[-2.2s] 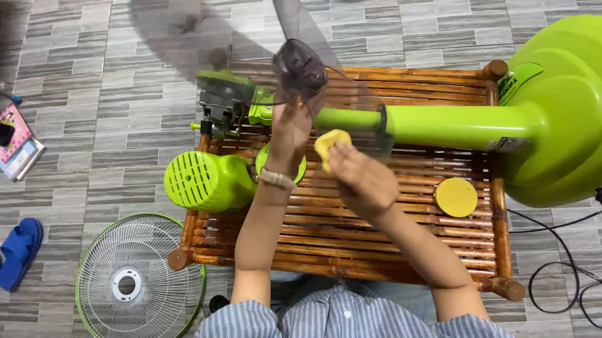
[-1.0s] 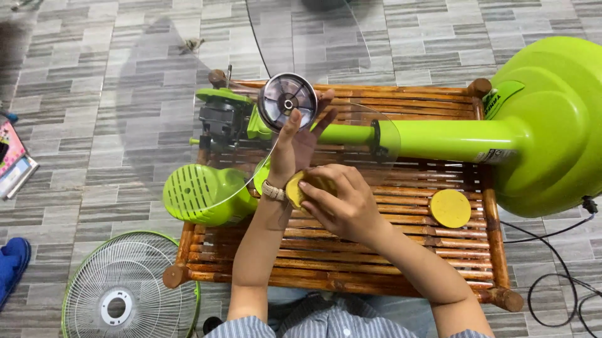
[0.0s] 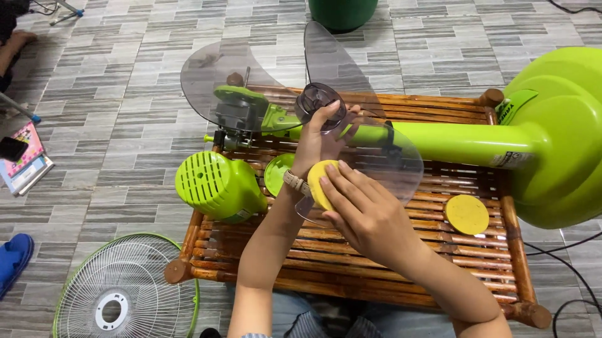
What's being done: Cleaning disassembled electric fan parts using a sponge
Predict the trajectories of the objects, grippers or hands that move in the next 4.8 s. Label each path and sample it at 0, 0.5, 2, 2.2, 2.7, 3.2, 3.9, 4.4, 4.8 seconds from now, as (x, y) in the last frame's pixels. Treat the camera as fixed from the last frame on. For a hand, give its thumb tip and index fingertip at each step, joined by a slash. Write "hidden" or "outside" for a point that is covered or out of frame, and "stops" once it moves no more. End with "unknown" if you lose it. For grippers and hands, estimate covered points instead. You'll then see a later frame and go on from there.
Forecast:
translucent three-blade fan propeller: (320, 106) (314, 107) (329, 177) (327, 178) (326, 172) (362, 174) stops
round yellow sponge with dirt stain: (325, 184) (312, 221) (342, 241) (343, 239) (354, 229) (369, 235) (412, 222) (431, 185) (400, 183)
left hand: (338, 105)/(340, 104) (328, 106)/(332, 100) (344, 192)/(350, 166) (332, 191)/(348, 161) (345, 202)/(338, 180) (374, 205)/(363, 158) (371, 202)/(359, 153) (369, 196)/(357, 147) (370, 201)/(359, 152)
right hand: (322, 208)/(318, 178) (310, 249)/(308, 226) (336, 257)/(331, 239) (333, 254)/(331, 238) (353, 238)/(350, 227) (372, 239)/(368, 234) (419, 232)/(416, 227) (421, 186)/(428, 179) (395, 190)/(397, 179)

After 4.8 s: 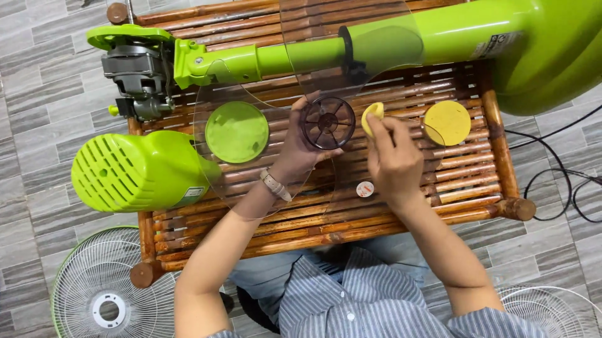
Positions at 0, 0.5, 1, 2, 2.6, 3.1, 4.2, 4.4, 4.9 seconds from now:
translucent three-blade fan propeller: (327, 122) (328, 120) (330, 119) (327, 123) (321, 122) (306, 126) (376, 34) (340, 28) (360, 45)
round yellow sponge with dirt stain: (373, 119) (324, 186) (436, 130) (364, 206) (441, 127) (315, 298) (378, 262) (378, 262) (442, 207)
left hand: (342, 151)/(316, 92) (342, 147)/(316, 88) (343, 143)/(318, 87) (338, 142)/(312, 89) (342, 155)/(308, 100) (338, 164)/(289, 98) (407, 88)/outside (371, 61)/outside (435, 74)/outside
right hand: (370, 129)/(370, 115) (329, 191)/(324, 189) (442, 132)/(430, 131) (368, 215)/(362, 210) (455, 146)/(449, 131) (326, 297)/(313, 289) (390, 267)/(383, 251) (392, 264)/(385, 253) (466, 217)/(463, 206)

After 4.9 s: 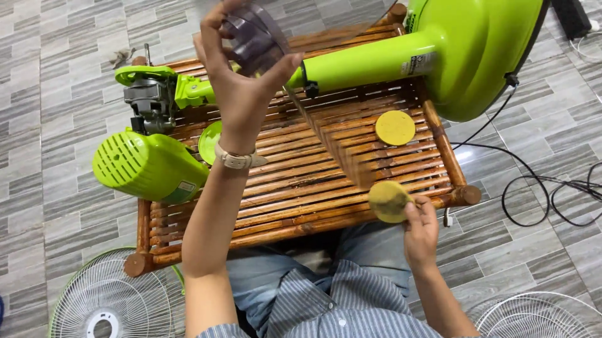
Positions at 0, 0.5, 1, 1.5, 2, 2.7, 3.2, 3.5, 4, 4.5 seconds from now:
translucent three-blade fan propeller: (254, 42) (266, 170) (305, 201) (295, 219) (282, 202) (292, 207) (287, 208) (289, 214) (273, 204) (285, 214)
round yellow sponge with dirt stain: (390, 202) (445, 167) (360, 111) (322, 173) (402, 172) (313, 181) (320, 191) (322, 201) (436, 163) (396, 193)
left hand: (303, 60)/(239, 7) (233, 194)/(284, 125) (304, 222)/(307, 160) (280, 243)/(292, 225) (274, 224)/(285, 168) (288, 222)/(296, 168) (279, 228)/(296, 167) (279, 235)/(276, 234) (249, 212)/(287, 162) (217, 205)/(304, 169)
right hand: (411, 207)/(407, 199) (455, 176)/(466, 161) (370, 127)/(366, 107) (325, 190)/(316, 184) (424, 183)/(412, 166) (324, 218)/(304, 195) (328, 220)/(327, 210) (325, 225)/(325, 221) (451, 172)/(453, 157) (411, 192)/(403, 183)

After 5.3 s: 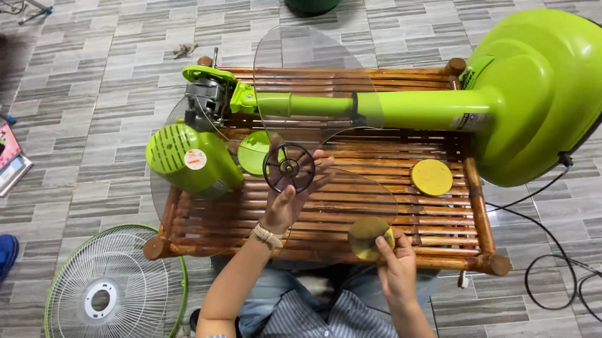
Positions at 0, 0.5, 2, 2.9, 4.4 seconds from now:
translucent three-blade fan propeller: (289, 168) (308, 143) (279, 140) (276, 142) (300, 154)
round yellow sponge with dirt stain: (371, 238) (438, 234) (430, 197) (319, 290) (414, 187)
left hand: (295, 189)/(278, 137) (297, 152)/(320, 135) (284, 143)/(302, 129) (284, 149)/(291, 130) (303, 161)/(301, 129)
right hand: (381, 242)/(385, 236) (450, 245)/(458, 230) (448, 210)/(455, 189) (339, 285)/(319, 289) (416, 202)/(433, 186)

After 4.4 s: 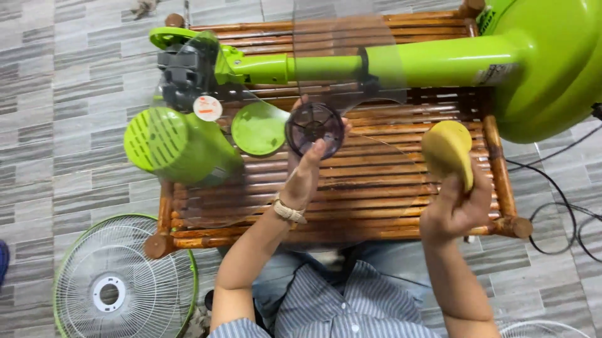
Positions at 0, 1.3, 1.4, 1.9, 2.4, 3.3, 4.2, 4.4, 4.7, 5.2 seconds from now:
translucent three-blade fan propeller: (314, 131) (321, 144) (328, 145) (298, 141) (355, 161) (354, 200) (348, 193) (346, 194) (344, 194) (321, 184)
round yellow sponge with dirt stain: (448, 158) (342, 188) (344, 192) (316, 289) (406, 173) (405, 222) (394, 215) (390, 214) (394, 218) (409, 227)
left hand: (321, 139)/(312, 99) (342, 163)/(310, 111) (349, 167)/(317, 112) (319, 156)/(280, 106) (375, 191)/(351, 126) (370, 227)/(350, 160) (357, 222)/(342, 158) (355, 221)/(342, 158) (353, 221)/(342, 158) (331, 212)/(324, 155)
right hand: (451, 175)/(469, 156) (327, 211)/(324, 194) (331, 214)/(329, 202) (323, 308)/(309, 302) (405, 204)/(404, 181) (407, 225)/(409, 217) (391, 218)/(386, 195) (386, 218)/(386, 211) (392, 224)/(392, 220) (407, 233)/(406, 228)

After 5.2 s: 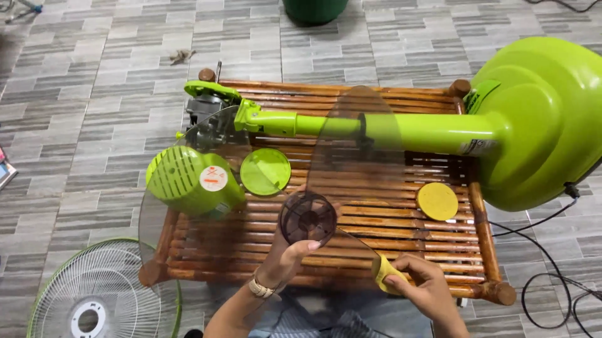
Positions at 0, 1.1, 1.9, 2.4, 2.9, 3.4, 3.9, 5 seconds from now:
translucent three-blade fan propeller: (308, 220) (337, 194) (333, 131) (311, 164) (322, 175) (334, 177) (327, 176) (329, 183)
round yellow sponge with dirt stain: (389, 274) (423, 293) (364, 252) (407, 244) (442, 194) (438, 184) (439, 183) (362, 197)
left hand: (314, 247)/(314, 194) (321, 249)/(325, 209) (348, 159)/(362, 141) (326, 189)/(345, 152) (336, 201)/(353, 164) (352, 204)/(355, 164) (333, 190)/(333, 149) (336, 200)/(331, 150)
right hand: (387, 280)/(387, 275) (423, 296)/(418, 289) (367, 249)/(370, 249) (403, 249)/(406, 241) (438, 185)/(450, 182) (436, 183)/(440, 174) (440, 182)/(445, 168) (355, 205)/(356, 196)

